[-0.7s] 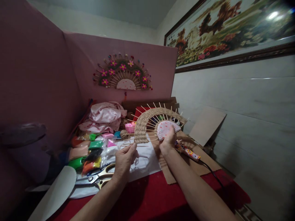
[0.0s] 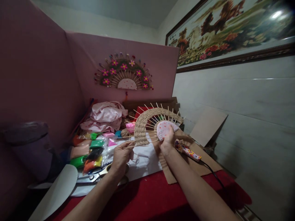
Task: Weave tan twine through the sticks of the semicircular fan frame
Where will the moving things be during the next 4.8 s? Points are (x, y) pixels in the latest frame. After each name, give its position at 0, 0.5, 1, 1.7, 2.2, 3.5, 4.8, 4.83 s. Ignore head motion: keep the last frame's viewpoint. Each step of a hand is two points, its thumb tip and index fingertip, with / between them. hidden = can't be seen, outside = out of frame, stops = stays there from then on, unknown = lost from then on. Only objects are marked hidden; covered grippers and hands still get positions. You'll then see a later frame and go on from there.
semicircular woven fan frame: (156, 123) (156, 123) (155, 124) (152, 127) (151, 128) (148, 130) (146, 132) (146, 133)
tan twine: (132, 146) (132, 145) (131, 145) (128, 142) (125, 139) (126, 141) (119, 137) (119, 137)
left hand: (136, 143)/(136, 143) (135, 146)/(133, 142) (136, 144)/(134, 143) (130, 140)/(129, 141) (124, 139)/(122, 140) (128, 140)/(127, 144) (120, 136)/(118, 138) (120, 137)/(118, 138)
right hand: (170, 125)/(167, 124) (173, 125)/(170, 124) (170, 125)/(168, 125) (164, 127)/(163, 126) (164, 126)/(162, 127) (160, 126)/(158, 125) (157, 124)/(157, 124) (157, 124)/(157, 124)

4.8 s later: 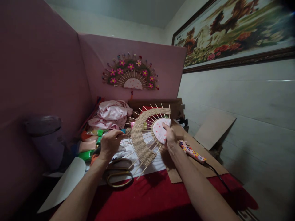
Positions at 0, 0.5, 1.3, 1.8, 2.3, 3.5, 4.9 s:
semicircular woven fan frame: (150, 131) (149, 133) (148, 135) (148, 139) hidden (160, 121) (162, 120)
tan twine: (125, 134) (126, 135) (122, 133) (122, 133) (123, 135) (139, 142) (141, 145)
left hand: (126, 134)/(124, 135) (127, 135)/(126, 136) (122, 133)/(122, 134) (122, 132)/(120, 134) (127, 134)/(125, 138) (143, 142)/(139, 137) (145, 143)/(142, 140)
right hand: (162, 123)/(161, 123) (162, 122)/(160, 121) (159, 123)/(156, 122) (159, 127)/(155, 123) unknown

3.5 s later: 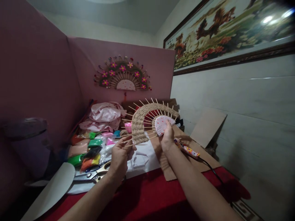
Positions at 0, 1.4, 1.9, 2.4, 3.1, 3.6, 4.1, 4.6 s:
semicircular woven fan frame: (153, 120) (155, 119) (158, 117) (149, 124) (141, 135) (140, 138) (140, 141) (139, 145)
tan twine: (131, 141) (133, 144) (129, 141) (115, 138) (117, 136) (115, 135) (114, 133) (112, 132)
left hand: (136, 141)/(132, 137) (137, 141)/(135, 140) (127, 141)/(127, 142) (104, 132)/(101, 137) (121, 134)/(123, 132) (121, 134)/(120, 134) (117, 132)/(117, 133) (110, 131)/(110, 134)
right hand: (167, 120)/(164, 118) (170, 120)/(167, 119) (173, 118)/(170, 116) (162, 119)/(157, 117) (154, 121)/(149, 120) (151, 123)/(147, 122) (150, 124)/(145, 122) (148, 126)/(142, 124)

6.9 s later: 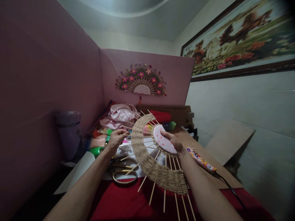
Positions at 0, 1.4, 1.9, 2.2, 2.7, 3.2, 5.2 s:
semicircular woven fan frame: (153, 150) (155, 157) (154, 158) (154, 158) (154, 158) (153, 161) (148, 153)
tan twine: (128, 133) (124, 130) (126, 132) (126, 132) (126, 130) (122, 129) hidden
left hand: (130, 132)/(128, 135) (125, 129)/(122, 132) (129, 132)/(126, 135) (129, 131)/(125, 135) (127, 133)/(127, 135) (122, 131)/(123, 131) unknown
right hand: (161, 133)/(154, 133) (159, 137)/(155, 138) (158, 138)/(153, 138) (158, 137)/(153, 139) (158, 138)/(153, 139) (156, 141)/(151, 143) (157, 134)/(152, 135)

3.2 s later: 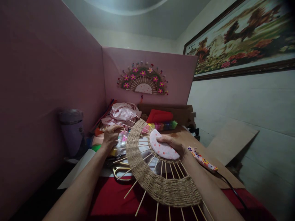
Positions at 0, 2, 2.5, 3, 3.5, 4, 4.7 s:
semicircular woven fan frame: (154, 159) (149, 151) (151, 138) (163, 123) (174, 118) (162, 115) (133, 116)
tan twine: (123, 128) hidden hidden hidden hidden hidden (155, 132)
right hand: (157, 140)/(152, 141) (158, 133)/(153, 133) (166, 126)/(159, 126) (181, 127)/(176, 122) (185, 128)/(184, 124) (158, 132)/(156, 128) (156, 131)/(156, 134)

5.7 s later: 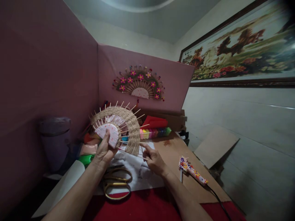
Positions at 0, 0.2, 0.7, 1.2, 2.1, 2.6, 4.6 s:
semicircular woven fan frame: (117, 125) (117, 126) (116, 125) (114, 126) (117, 125) hidden (139, 123)
tan twine: (142, 146) (141, 149) (142, 149) (143, 149) (142, 153) (148, 144) (158, 141)
right hand: (145, 155)/(138, 147) (143, 153)/(138, 152) (144, 151)/(142, 150) (147, 152)/(142, 151) (143, 156)/(142, 158) (149, 149)/(147, 146) (156, 140)/(155, 142)

